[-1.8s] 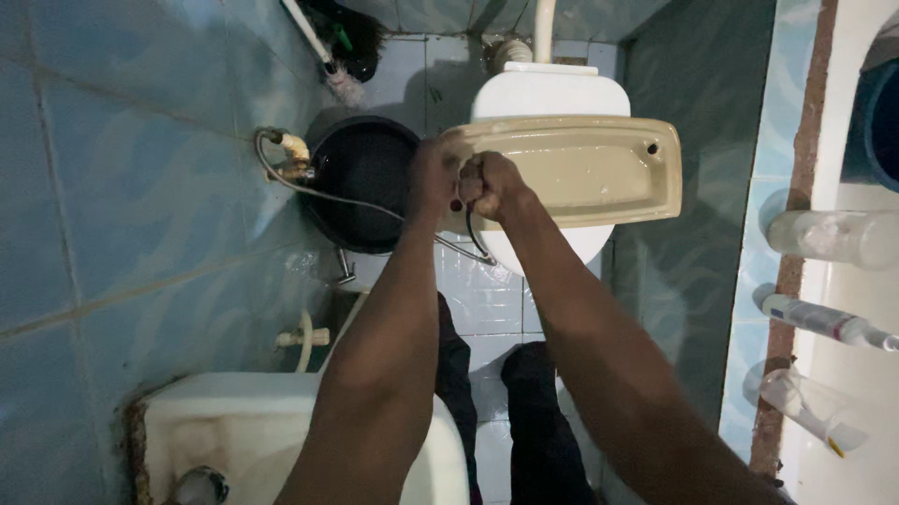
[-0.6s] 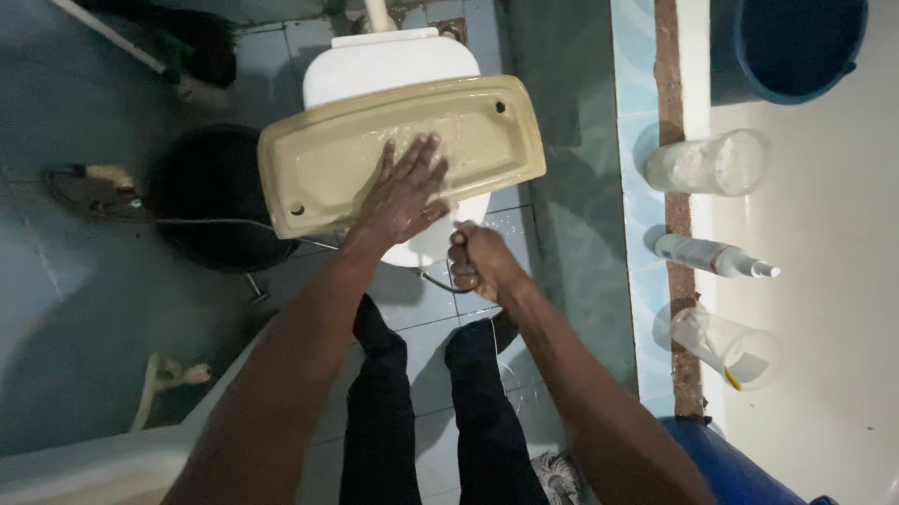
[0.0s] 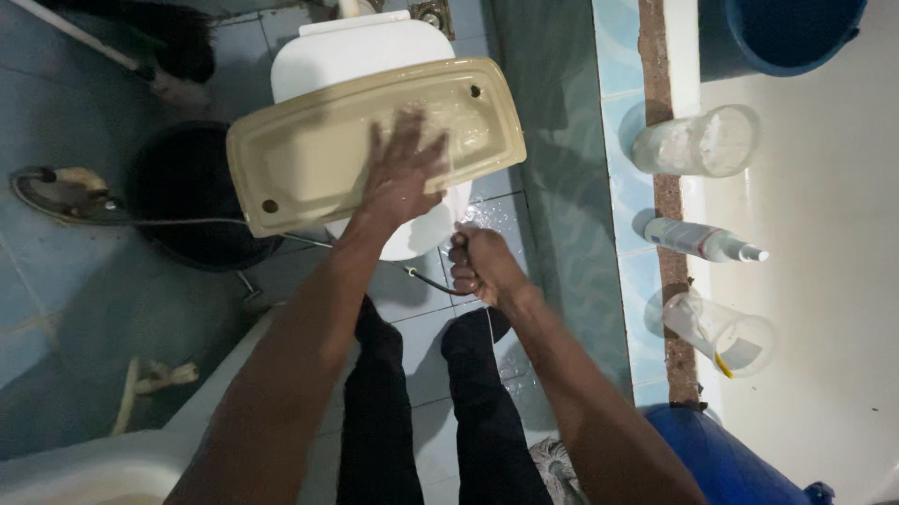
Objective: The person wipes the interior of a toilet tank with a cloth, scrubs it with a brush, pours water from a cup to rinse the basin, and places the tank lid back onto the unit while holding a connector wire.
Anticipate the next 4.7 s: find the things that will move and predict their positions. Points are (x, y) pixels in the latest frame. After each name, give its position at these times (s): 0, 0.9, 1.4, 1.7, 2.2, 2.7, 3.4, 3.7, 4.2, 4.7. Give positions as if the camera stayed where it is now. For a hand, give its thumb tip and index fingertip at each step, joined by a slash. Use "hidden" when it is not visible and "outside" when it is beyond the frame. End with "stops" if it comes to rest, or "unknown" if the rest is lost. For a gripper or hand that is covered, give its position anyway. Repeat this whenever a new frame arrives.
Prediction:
ceramic toilet tank lid: (374, 146) (374, 146) (374, 146) (374, 146) (374, 146) (374, 146) (381, 135) (380, 142) (313, 152) (304, 65)
flexible water hose with black end: (409, 269) (398, 273) (414, 264) (432, 265) (428, 266) (418, 262) (400, 265) (391, 288) (360, 345) (365, 441)
left hand: (442, 198)/(438, 138) (422, 175)/(447, 138) (458, 171)/(505, 132) (469, 151)/(510, 111) (497, 162)/(510, 131) (454, 171)/(494, 135) (282, 173)/(253, 179) (281, 186)/(278, 176) (225, 185)/(217, 189) (231, 87)/(185, 73)
right hand: (458, 226)/(463, 244) (450, 238)/(457, 256) (482, 224)/(488, 240) (500, 206)/(505, 223) (506, 198)/(510, 216) (501, 216)/(505, 232) (442, 227)/(448, 249) (418, 258)/(422, 281) (388, 301)/(395, 331) (419, 353)/(434, 406)

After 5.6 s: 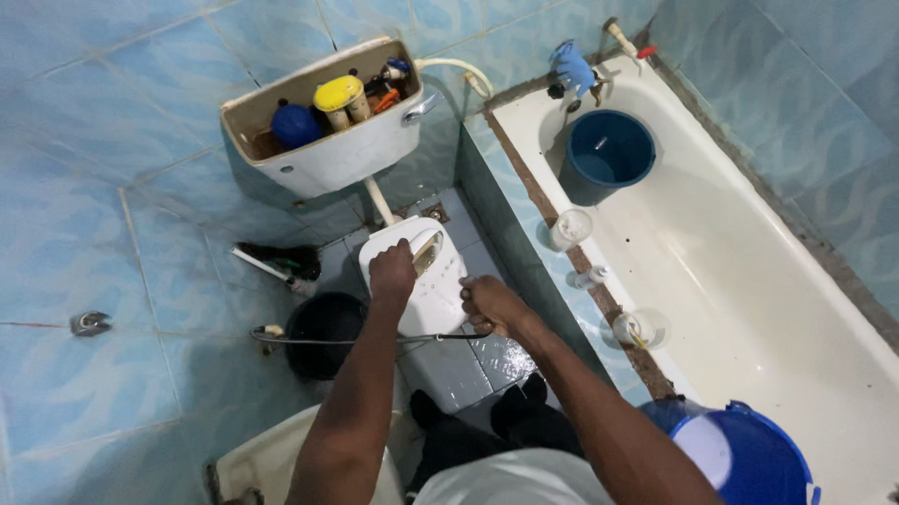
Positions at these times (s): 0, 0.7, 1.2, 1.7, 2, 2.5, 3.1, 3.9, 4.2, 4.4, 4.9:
ceramic toilet tank lid: (424, 254) (395, 267) (407, 276) (428, 283) (433, 288) (417, 289) (400, 285) (360, 273) (361, 268) (362, 272) (356, 273)
flexible water hose with black end: (435, 337) (424, 389) (432, 359) (455, 374) (453, 351) (415, 325) (366, 319) (403, 337) (395, 347) (384, 344) (350, 317)
left hand: (409, 258)/(405, 253) (390, 281)/(373, 266) (393, 291)/(384, 277) (406, 300)/(404, 284) (406, 300)/(411, 283) (407, 298)/(395, 283) (401, 272)/(399, 278) (358, 267)/(346, 265) (362, 261)/(348, 257) (367, 266)/(349, 257) (359, 263)/(342, 265)
right hand: (460, 282)/(469, 297) (444, 328)/(456, 339) (460, 311)/(472, 323) (477, 318)/(495, 325) (471, 301)/(475, 320) (442, 275)/(443, 284) (432, 277)/(431, 296) (409, 300)/(425, 328) (399, 292)/(415, 309) (393, 283)/(409, 298) (376, 285)/(389, 295)

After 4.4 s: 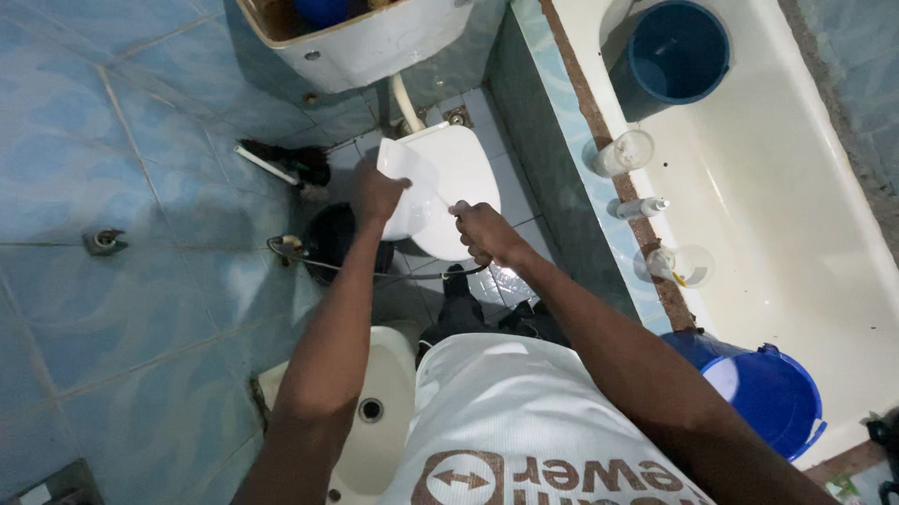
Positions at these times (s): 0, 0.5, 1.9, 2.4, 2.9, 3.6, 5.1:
ceramic toilet tank lid: (407, 189) (404, 191) (394, 190) (398, 190) (397, 184) (392, 171) (403, 150)
flexible water hose with black end: (442, 275) (407, 244) (449, 286) (451, 265) (429, 227) (435, 205) (440, 158)
left hand: (412, 182)/(390, 170) (405, 179)/(384, 180) (386, 172)/(373, 184) (391, 177)/(376, 188) (407, 178)/(388, 184) (404, 174)/(388, 179) (421, 163)/(399, 162)
right hand: (454, 208)/(473, 228) (434, 209)/(452, 223) (462, 249)/(477, 260) (468, 238)/(483, 249) (447, 138)/(464, 154) (462, 92)/(480, 106) outside

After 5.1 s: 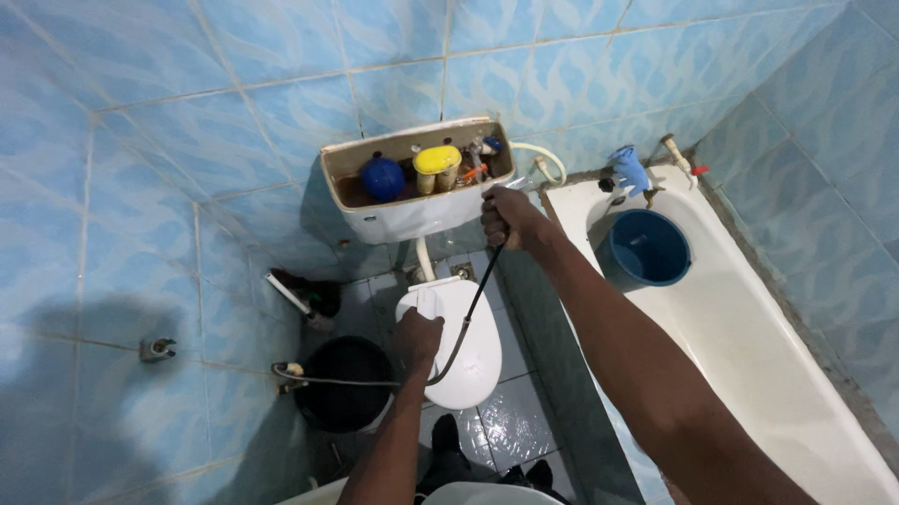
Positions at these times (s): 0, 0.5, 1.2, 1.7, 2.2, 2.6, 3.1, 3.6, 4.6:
ceramic toilet tank lid: (427, 307) (421, 305) (420, 303) (420, 305) (424, 299) (412, 311) (398, 327) (343, 351) (322, 401)
flexible water hose with black end: (465, 321) (449, 313) (451, 305) (485, 298) (438, 342) (365, 385) (399, 392) (424, 351) (215, 421)
left hand: (442, 320)/(422, 316) (437, 319)/(417, 316) (435, 317)/(419, 315) (434, 318)/(420, 315) (439, 314)/(419, 313) (401, 308)/(407, 300) (403, 322)/(392, 329) (353, 348)/(333, 349) (345, 408)/(331, 410)
right hand: (485, 194)/(504, 204) (441, 179)/(462, 195) (452, 164)/(462, 182) (522, 148)/(523, 173) (439, 228)/(457, 245) (381, 289)/(392, 300) (402, 327)/(410, 354) (451, 305)/(446, 310) (137, 347)/(142, 346)

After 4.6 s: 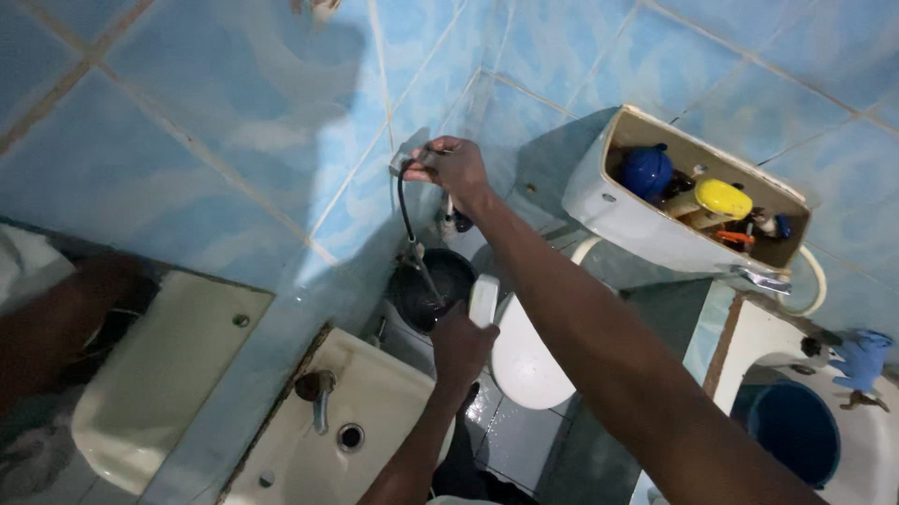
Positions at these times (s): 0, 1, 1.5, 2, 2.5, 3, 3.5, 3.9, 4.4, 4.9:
ceramic toilet tank lid: (483, 304) (472, 298) (492, 290) (577, 348) (621, 394) (687, 427) (700, 327) (703, 241) (699, 218) (691, 219)
flexible water hose with black end: (413, 244) (421, 242) (429, 236) stops
left hand: (496, 327)/(480, 317) (501, 290)/(476, 290) (504, 312)/(484, 301) (591, 358)/(582, 334) (597, 377)/(574, 334) (599, 347)/(577, 327) (641, 242)/(611, 229) (644, 170)/(622, 172) (644, 159)/(614, 167) (641, 163)/(604, 169)
right hand: (421, 150)/(424, 153) (422, 171)/(415, 172) (522, 203)/(509, 210) (579, 383)/(559, 391) (736, 448)/(705, 419) outside/(825, 479) (839, 390)/(816, 396) (823, 283)/(803, 303) (801, 250)/(791, 280) (790, 247)/(782, 277)

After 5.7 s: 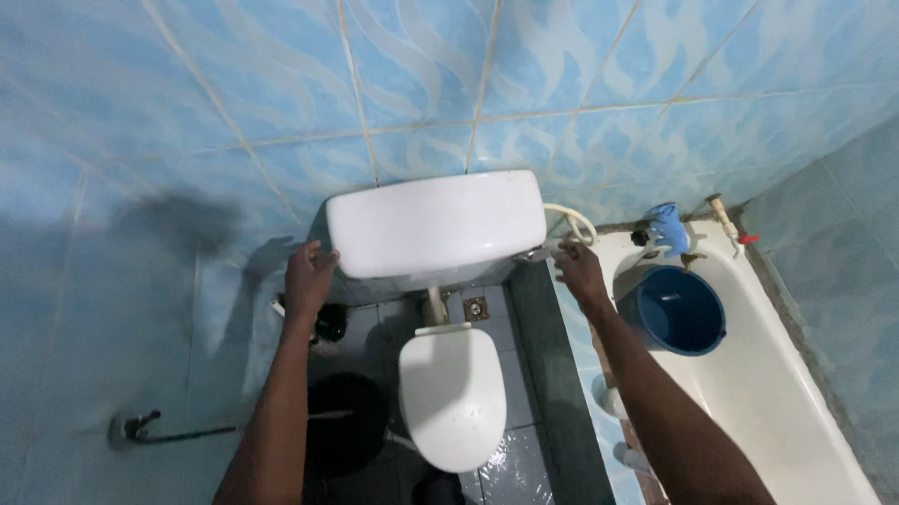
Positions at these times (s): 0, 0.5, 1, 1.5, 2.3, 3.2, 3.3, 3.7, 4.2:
flexible water hose with black end: (229, 429) (229, 429) (229, 429) (229, 429) (219, 465) (459, 459) (466, 460) (411, 445) (394, 337)
left hand: (337, 251)/(317, 243) (385, 457)/(373, 440) outside outside (147, 432)/(167, 438) (474, 485)/(466, 480) (485, 489)/(463, 484) (368, 448)/(363, 435) (357, 315)/(341, 326)
right hand: (557, 255)/(558, 249) (624, 452)/(612, 441) outside outside (426, 495)/(417, 493) (492, 448)/(479, 460) (539, 433)/(521, 448) (581, 414)/(561, 418) (497, 294)/(481, 285)

